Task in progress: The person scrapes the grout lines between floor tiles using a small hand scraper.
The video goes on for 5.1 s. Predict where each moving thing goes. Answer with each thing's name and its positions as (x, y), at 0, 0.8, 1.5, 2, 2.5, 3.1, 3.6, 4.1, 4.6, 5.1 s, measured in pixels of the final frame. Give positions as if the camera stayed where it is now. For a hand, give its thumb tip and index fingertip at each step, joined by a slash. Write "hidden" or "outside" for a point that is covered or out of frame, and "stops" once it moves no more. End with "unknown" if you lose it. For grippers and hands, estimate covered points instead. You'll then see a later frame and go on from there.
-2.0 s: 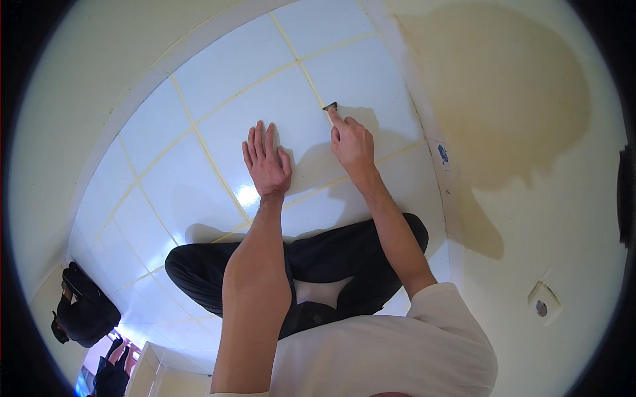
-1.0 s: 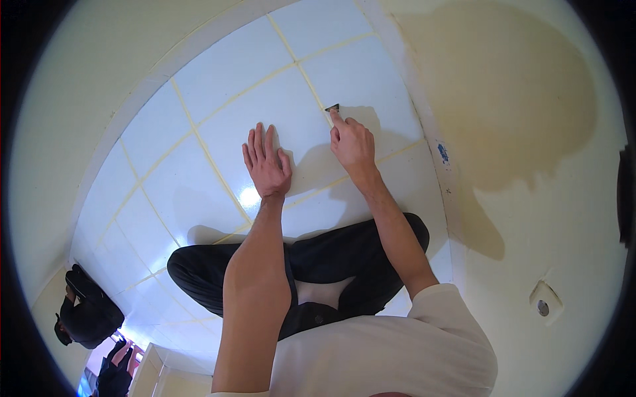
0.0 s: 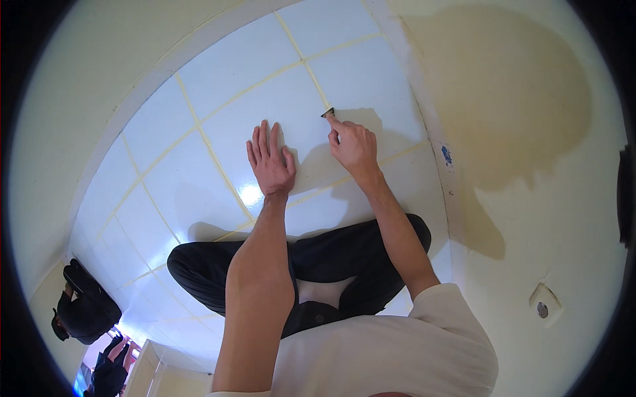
right hand: (334, 133)/(330, 114) (330, 133)/(326, 116) (330, 133)/(327, 119) (330, 130)/(328, 119) (331, 127)/(328, 115) (340, 121)/(349, 127) (342, 125)/(348, 127) (342, 125)/(349, 126) (342, 127)/(348, 127) (339, 131)/(346, 132)

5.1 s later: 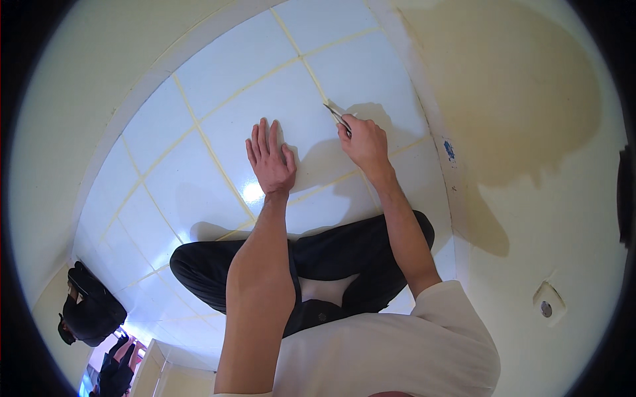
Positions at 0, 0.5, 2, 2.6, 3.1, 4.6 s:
right hand: (340, 127)/(347, 129) (334, 126)/(336, 115) (335, 126)/(334, 111) (334, 127)/(335, 110) (336, 120)/(335, 108) (330, 128)/(329, 113)

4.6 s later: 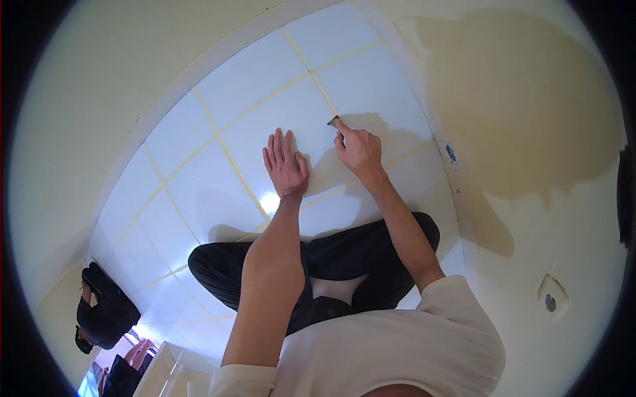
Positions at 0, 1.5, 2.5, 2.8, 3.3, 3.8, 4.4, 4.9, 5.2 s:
small metal hand scraper: (338, 127) (344, 117) (339, 120) (337, 119) (337, 119) (334, 119) (343, 117) stops

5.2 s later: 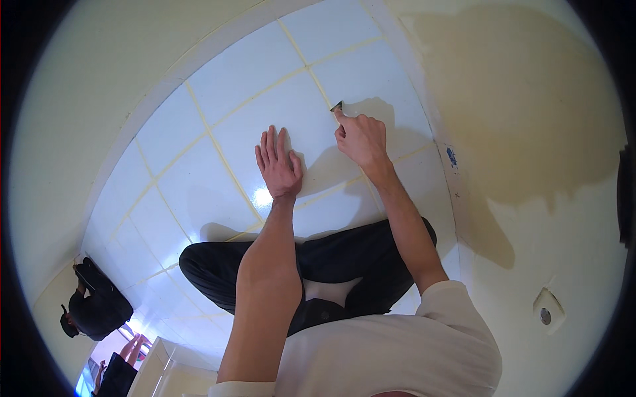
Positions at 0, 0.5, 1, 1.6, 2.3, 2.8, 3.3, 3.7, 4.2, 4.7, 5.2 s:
small metal hand scraper: (339, 111) (340, 108) (339, 106) (339, 106) (339, 107) (340, 109) (339, 106) (338, 104) (347, 99) (340, 119) (336, 120)
right hand: (344, 129)/(338, 110) (344, 129)/(337, 109) (345, 129)/(337, 108) (344, 128)/(339, 107) (345, 128)/(339, 108) (347, 127)/(339, 107) (345, 129)/(340, 108) (343, 124)/(340, 103) (350, 112)/(354, 115) (347, 130)/(354, 127) (343, 134)/(348, 133)

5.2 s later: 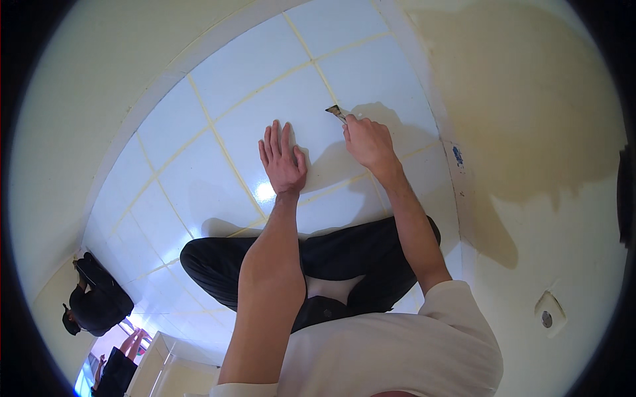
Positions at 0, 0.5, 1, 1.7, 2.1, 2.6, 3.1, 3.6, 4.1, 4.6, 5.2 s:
right hand: (347, 130)/(353, 129) (339, 127)/(345, 123) (337, 124)/(344, 123) stops

